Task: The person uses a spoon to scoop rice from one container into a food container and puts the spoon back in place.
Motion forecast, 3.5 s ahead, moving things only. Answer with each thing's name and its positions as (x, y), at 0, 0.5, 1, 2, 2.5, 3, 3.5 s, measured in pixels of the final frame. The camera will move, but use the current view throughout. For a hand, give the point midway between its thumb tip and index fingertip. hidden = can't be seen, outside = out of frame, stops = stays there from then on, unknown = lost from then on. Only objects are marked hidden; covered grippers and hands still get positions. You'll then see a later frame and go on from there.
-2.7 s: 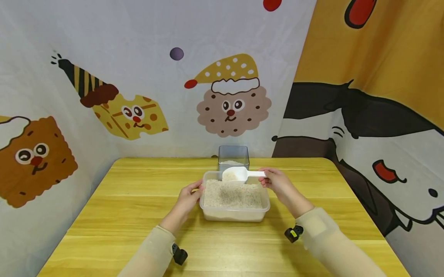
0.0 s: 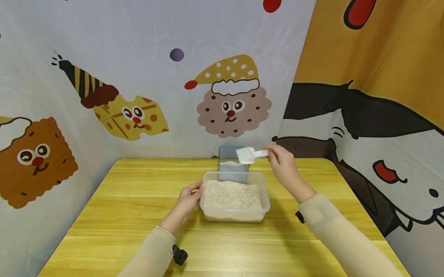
white plastic scoop: (250, 155) (252, 159) (249, 176) (248, 192) stops
right hand: (267, 151) (275, 156) (270, 170) (259, 186) (259, 187) (255, 187) (264, 188)

